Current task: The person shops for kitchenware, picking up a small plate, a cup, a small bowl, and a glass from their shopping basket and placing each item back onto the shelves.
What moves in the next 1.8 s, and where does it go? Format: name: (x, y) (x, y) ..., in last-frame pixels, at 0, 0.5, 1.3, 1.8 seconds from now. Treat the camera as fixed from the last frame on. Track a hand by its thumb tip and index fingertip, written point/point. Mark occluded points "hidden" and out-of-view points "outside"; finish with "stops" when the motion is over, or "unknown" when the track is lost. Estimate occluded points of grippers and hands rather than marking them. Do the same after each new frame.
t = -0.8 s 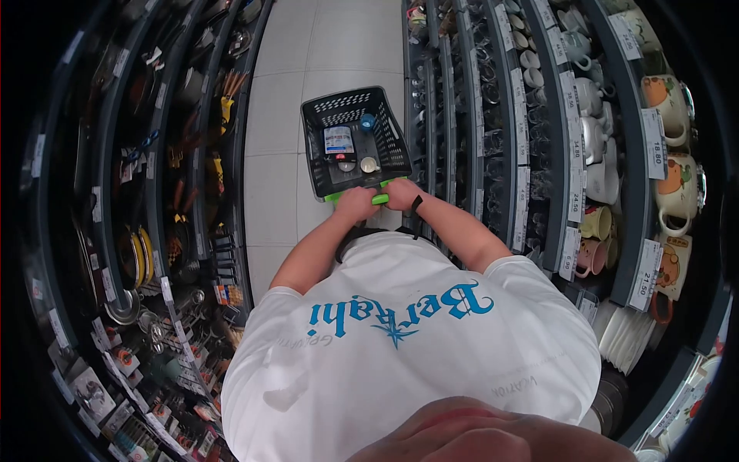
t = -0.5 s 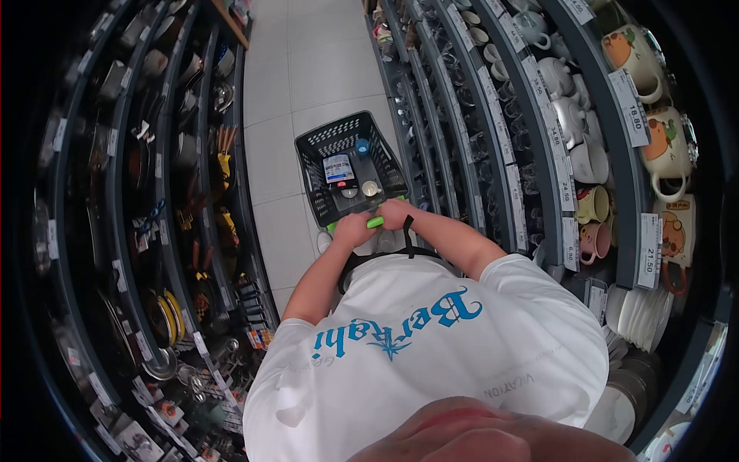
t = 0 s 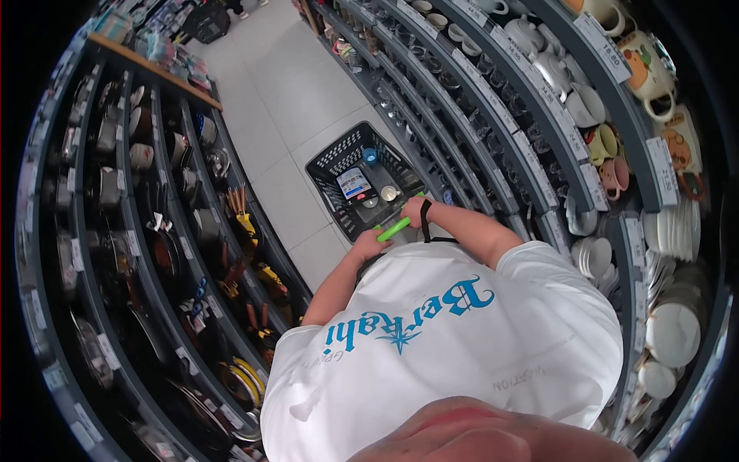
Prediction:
left hand: (392, 244)/(384, 240) (371, 237)/(367, 232) (358, 242)/(354, 236) (363, 240)/(358, 233)
right hand: (409, 224)/(409, 221) (401, 222)/(397, 219) (390, 236)/(390, 232) (396, 230)/(389, 228)

